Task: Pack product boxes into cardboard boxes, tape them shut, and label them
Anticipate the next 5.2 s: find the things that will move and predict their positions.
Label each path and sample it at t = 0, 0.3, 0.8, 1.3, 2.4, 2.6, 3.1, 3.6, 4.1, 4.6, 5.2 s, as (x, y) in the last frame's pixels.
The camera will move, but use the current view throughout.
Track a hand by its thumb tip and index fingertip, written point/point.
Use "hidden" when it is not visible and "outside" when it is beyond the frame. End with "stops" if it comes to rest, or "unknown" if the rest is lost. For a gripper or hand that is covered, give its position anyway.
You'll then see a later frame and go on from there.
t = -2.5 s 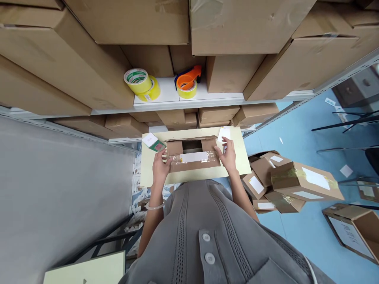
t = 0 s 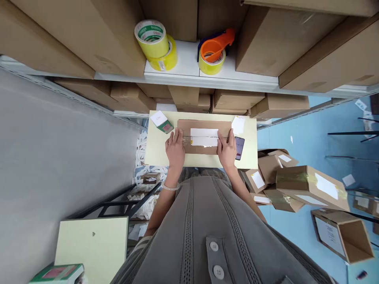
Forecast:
orange and blue tape dispenser: (213, 54) (213, 54) (213, 54) (213, 55) (209, 50) (225, 79) (231, 128) (220, 148) (214, 139) (212, 140) (217, 139)
left hand: (181, 141)/(182, 131) (207, 150)/(202, 132) (211, 150)/(205, 132) (211, 150)/(204, 132) (210, 150)/(204, 131) (209, 148)/(204, 131) (191, 121)/(210, 117) (208, 150)/(216, 130) (207, 144)/(207, 125) (212, 149)/(213, 131) (170, 133)/(178, 121)
right hand: (220, 142)/(218, 133) (220, 141)/(218, 132) (224, 127)/(225, 116) (223, 43)/(231, 42) (211, 43)/(219, 40) (223, 70)/(218, 78) (225, 121)/(227, 122) (210, 142)/(206, 138) (219, 131)/(211, 123) (204, 136)/(212, 142) unknown

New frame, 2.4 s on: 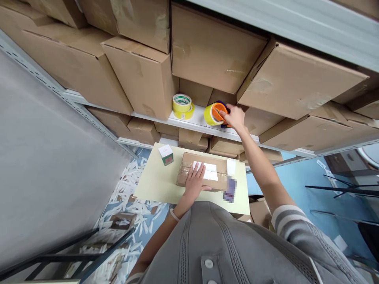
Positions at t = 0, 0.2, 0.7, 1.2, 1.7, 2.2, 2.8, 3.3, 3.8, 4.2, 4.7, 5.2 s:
orange and blue tape dispenser: (216, 114) (226, 132) (231, 166) (224, 181) (219, 174) (217, 174) (221, 174) (225, 174) (222, 174) (217, 179) (218, 181) (240, 172)
left hand: (210, 186)/(206, 167) (210, 184)/(206, 167) (204, 157)/(216, 156) (218, 180)/(222, 166) (215, 176)/(215, 162) (218, 181)/(218, 167) (192, 163)/(196, 156) (211, 172)/(213, 174) (216, 176)/(216, 169) (206, 168)/(202, 161) (209, 171)/(204, 166) (168, 159)/(160, 154)
right hand: (220, 113)/(224, 111) (227, 128)/(222, 131) (229, 160)/(229, 161) (219, 174)/(216, 171) (226, 166)/(218, 161) (214, 169)/(217, 176) unknown

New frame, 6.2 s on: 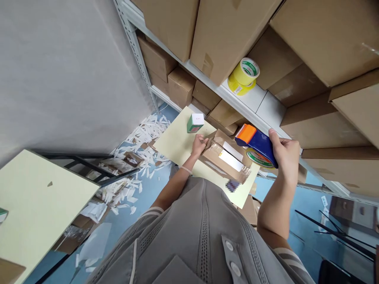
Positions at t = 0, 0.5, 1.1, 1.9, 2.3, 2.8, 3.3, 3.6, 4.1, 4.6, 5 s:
small cardboard box with white labels: (225, 158) (225, 158) (227, 160) (228, 163) (228, 166) (228, 168) (214, 163) stops
orange and blue tape dispenser: (258, 145) (257, 144) (260, 154) (270, 194) (259, 191) (246, 183) (234, 180) (232, 180) (230, 188) (264, 182) (274, 119)
left hand: (208, 140)/(203, 137) (207, 142)/(204, 137) (217, 150)/(218, 144) (212, 154)/(212, 146) (211, 155)/(214, 146) (230, 172)/(235, 158) (232, 174)/(237, 164) (232, 175)/(238, 164) (232, 175)/(236, 164) (229, 166)/(232, 153) (211, 156)/(210, 143)
right hand: (270, 130)/(280, 151) (271, 128)/(280, 149) (275, 141)/(274, 159) (283, 186)/(278, 197) (273, 186)/(265, 197) (259, 179)/(254, 184) (245, 176)/(242, 181) (243, 176)/(239, 182) (239, 180)/(239, 184) (282, 182)/(268, 187) (283, 125)/(289, 120)

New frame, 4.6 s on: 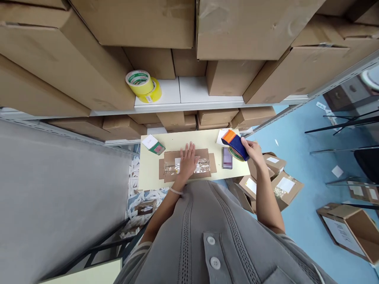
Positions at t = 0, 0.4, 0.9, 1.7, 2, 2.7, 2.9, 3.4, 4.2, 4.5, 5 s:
small cardboard box with white labels: (187, 165) (186, 166) (186, 166) (187, 165) (187, 165) (197, 142) (195, 149) (195, 152) (194, 160) (195, 159) (198, 161)
orange and blue tape dispenser: (236, 145) (194, 96) (183, 91) stops
left hand: (199, 157)/(194, 145) (180, 162)/(171, 152) (179, 160)/(171, 151) (170, 164)/(165, 162) (167, 163)/(167, 163) (154, 157)/(171, 152) (155, 159)/(171, 157) (164, 157)/(167, 151) (163, 158)/(162, 157) (173, 164)/(158, 158) (174, 164)/(166, 159)
right hand: (241, 137)/(239, 148) (194, 100)/(198, 90) (185, 97)/(189, 88) (206, 160)/(206, 161) (206, 158)/(206, 160) (243, 146)/(227, 141) (236, 149)/(222, 145) (220, 153)/(214, 154) (230, 152)/(222, 153) (221, 154)/(222, 154) (223, 158)/(222, 161)

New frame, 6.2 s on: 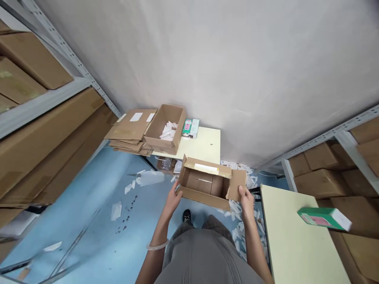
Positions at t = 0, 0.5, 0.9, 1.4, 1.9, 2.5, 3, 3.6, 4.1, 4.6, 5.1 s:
small cardboard box with white labels: (207, 183) (203, 150) (199, 139) (195, 138) (197, 137) (199, 142) (199, 142) (199, 141) (198, 140) (201, 143) (202, 143)
large handful of white packets: hidden hidden hidden hidden hidden hidden hidden hidden (181, 109) (200, 132) (199, 129)
left hand: (183, 191)/(180, 179) (183, 152)/(183, 144) (180, 137)/(182, 131) (180, 136)/(181, 129) (179, 134)/(180, 126) (169, 126)/(165, 120) (179, 124)/(178, 123) unknown
right hand: (240, 187)/(238, 189) (226, 153)/(225, 157) (218, 146)/(218, 152) (213, 147)/(218, 145) (206, 147)/(215, 139) (197, 148)/(215, 141) stops

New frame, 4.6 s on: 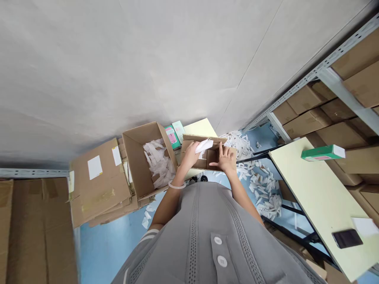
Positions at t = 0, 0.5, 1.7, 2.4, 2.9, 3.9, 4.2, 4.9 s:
large handful of white packets: (203, 147) (203, 146) (202, 150) (201, 150) (203, 153) (200, 158) stops
small handful of white packets: hidden hidden hidden hidden hidden hidden (165, 175) (174, 139)
left hand: (199, 151)/(203, 146) (203, 146)/(202, 143) (205, 147)/(205, 144) (202, 144)/(203, 143) (207, 152)/(204, 142) (174, 161)/(173, 162) (172, 157)/(171, 155) (171, 149)/(172, 139)

